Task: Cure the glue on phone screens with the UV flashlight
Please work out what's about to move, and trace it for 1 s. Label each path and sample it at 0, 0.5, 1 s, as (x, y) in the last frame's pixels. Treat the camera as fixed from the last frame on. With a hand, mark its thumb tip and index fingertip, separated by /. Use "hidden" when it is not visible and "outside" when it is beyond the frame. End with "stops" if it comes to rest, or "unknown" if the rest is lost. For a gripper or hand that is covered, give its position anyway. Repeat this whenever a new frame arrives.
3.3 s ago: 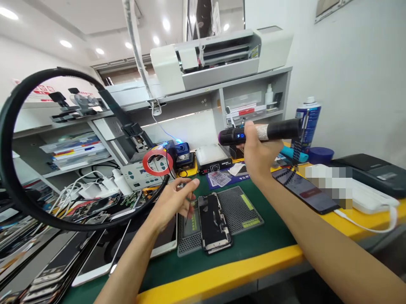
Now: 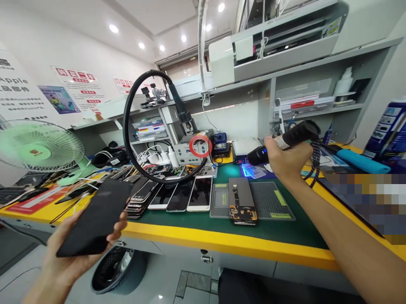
black UV flashlight: (284, 142) (291, 139) (294, 139)
black phone screen: (97, 217) (213, 169) (226, 166)
left hand: (91, 211)/(114, 201) (207, 163)/(224, 161) (220, 159)/(236, 161)
right hand: (268, 139)/(271, 145) (280, 135)/(285, 142) (282, 132)/(286, 139)

